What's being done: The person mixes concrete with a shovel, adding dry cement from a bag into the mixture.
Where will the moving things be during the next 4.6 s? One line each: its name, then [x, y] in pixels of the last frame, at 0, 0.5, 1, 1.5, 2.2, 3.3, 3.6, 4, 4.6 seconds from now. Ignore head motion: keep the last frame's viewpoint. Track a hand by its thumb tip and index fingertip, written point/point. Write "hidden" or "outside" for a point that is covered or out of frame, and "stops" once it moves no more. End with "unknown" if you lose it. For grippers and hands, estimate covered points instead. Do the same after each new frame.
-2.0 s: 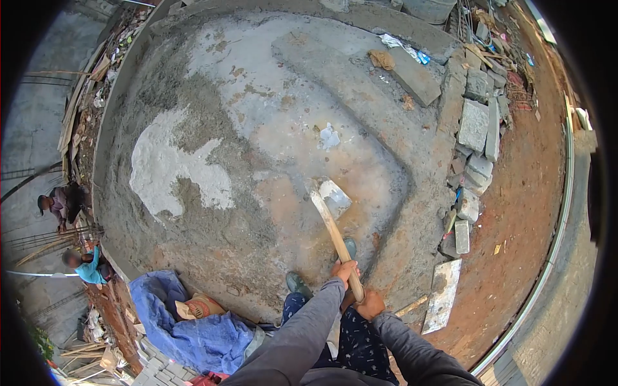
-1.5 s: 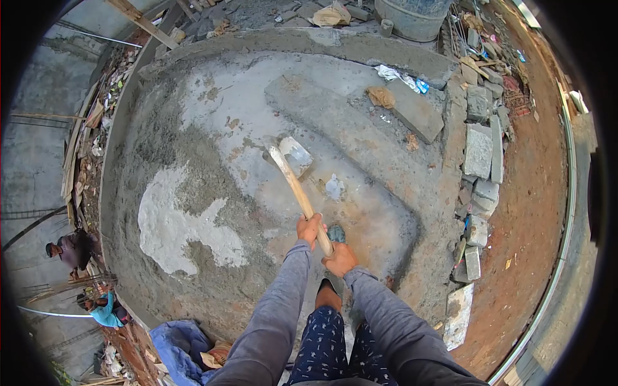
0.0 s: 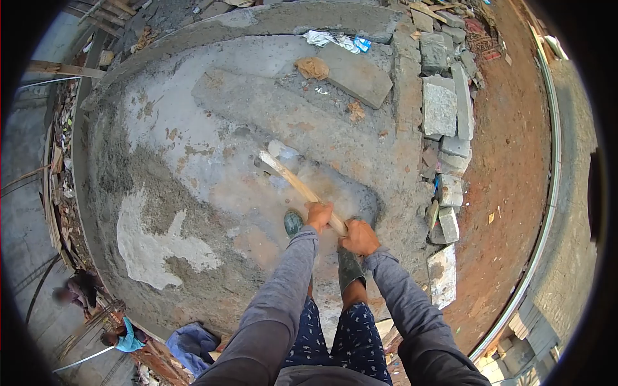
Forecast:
wooden-handled hoe: [299, 185] [348, 210] [372, 228] [385, 240] [420, 276] [249, 371] [223, 349] [157, 314] [96, 200]
left hand: [330, 202]/[324, 205] [376, 225]/[374, 230] [395, 244]/[390, 246] [404, 252]/[401, 254] [411, 252]/[409, 256] [227, 355]/[228, 356] [229, 341]/[229, 341] [172, 307]/[173, 308] [113, 190]/[115, 192]
right hand: [344, 240]/[348, 231] [393, 260]/[396, 250] [414, 277]/[416, 269] [422, 280]/[424, 276] [459, 334]/[461, 329] [322, 375]/[308, 366] [203, 339]/[190, 330] [129, 293]/[125, 279] [88, 195]/[94, 181]

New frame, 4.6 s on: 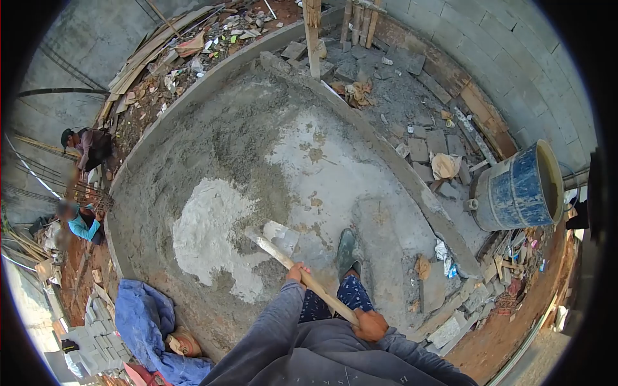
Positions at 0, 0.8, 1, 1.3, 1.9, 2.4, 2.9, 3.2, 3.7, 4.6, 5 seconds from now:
wooden-handled hoe: [297, 271] [304, 173] [308, 183] [313, 195] [325, 209] [341, 224] [356, 229] [370, 232] [419, 262] [269, 295] [250, 312]
left hand: [300, 262]/[301, 265] [310, 183]/[306, 183] [315, 195]/[308, 196] [321, 204]/[316, 205] [333, 217]/[328, 217] [350, 230]/[348, 232] [363, 234]/[363, 235] [367, 231]/[366, 234] [428, 254]/[427, 257] [272, 287]/[274, 289] [247, 304]/[248, 306]
right hand: [355, 326]/[358, 314] [314, 217]/[320, 215] [319, 229]/[324, 226] [329, 239]/[334, 235] [348, 248]/[352, 242] [368, 260]/[371, 254] [391, 244]/[392, 242] [407, 247]/[407, 245] [474, 306]/[474, 303] [359, 306]/[351, 295] [336, 304]/[327, 296]

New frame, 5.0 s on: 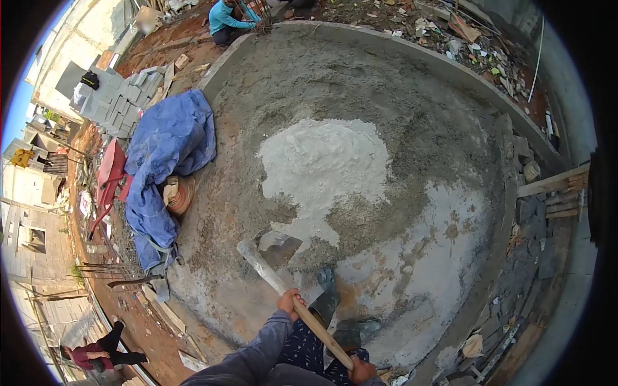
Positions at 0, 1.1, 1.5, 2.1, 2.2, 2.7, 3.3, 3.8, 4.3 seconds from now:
wooden-handled hoe: [286, 292] [280, 245] [270, 240] [301, 248] [303, 253] [250, 200] [270, 255] [249, 220] [284, 268]
left hand: [297, 289]/[296, 292] [297, 256]/[290, 259] [293, 254]/[286, 257] [319, 259]/[312, 261] [323, 269]/[317, 271] [277, 218]/[271, 220] [277, 276]/[272, 274] [262, 229]/[260, 230] [292, 281]/[288, 278]
right hand: [348, 368]/[352, 355] [307, 296]/[313, 288] [316, 293]/[320, 284] [335, 301]/[340, 291] [339, 310]/[344, 300] [299, 262]/[303, 250] [265, 313]/[272, 309] [275, 282]/[280, 275] [283, 333]/[290, 329]

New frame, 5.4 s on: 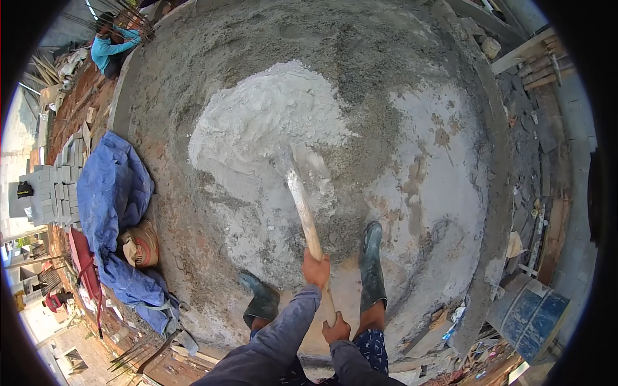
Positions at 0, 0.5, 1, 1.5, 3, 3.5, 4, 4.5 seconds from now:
wooden-handled hoe: [309, 228] [313, 215] [310, 222] [325, 193] [318, 246] [351, 143] [301, 239] [200, 234]
left hand: [325, 255]/[315, 251] [319, 233]/[309, 228] [322, 256]/[310, 249] [330, 207]/[318, 199] [329, 281]/[317, 274] [353, 177]/[339, 164] [311, 275]/[298, 265] [224, 268]/[218, 266]
right hand: [325, 322]/[335, 313] [301, 299]/[307, 293] [309, 321]/[318, 315] [308, 273]/[312, 267] [309, 336]/[319, 329] [327, 229]/[329, 225] [288, 325]/[291, 319] [254, 314]/[258, 306]

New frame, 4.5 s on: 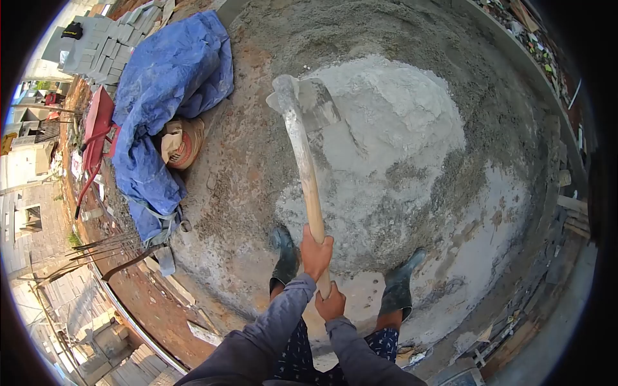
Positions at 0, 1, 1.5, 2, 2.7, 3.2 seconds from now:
wooden-handled hoe: [309, 183] [313, 226] [341, 182] [298, 207] [321, 186] [314, 220]
left hand: [327, 236]/[318, 229] [334, 239]/[330, 239] [350, 185]/[348, 186] [321, 222]/[317, 222] [339, 193]/[335, 197] [338, 243]/[332, 244]
right hand: [319, 292]/[327, 285] [351, 322]/[357, 315] [362, 265]/[369, 256] [346, 301]/[353, 292] [340, 273]/[350, 263] [346, 320]/[353, 312]

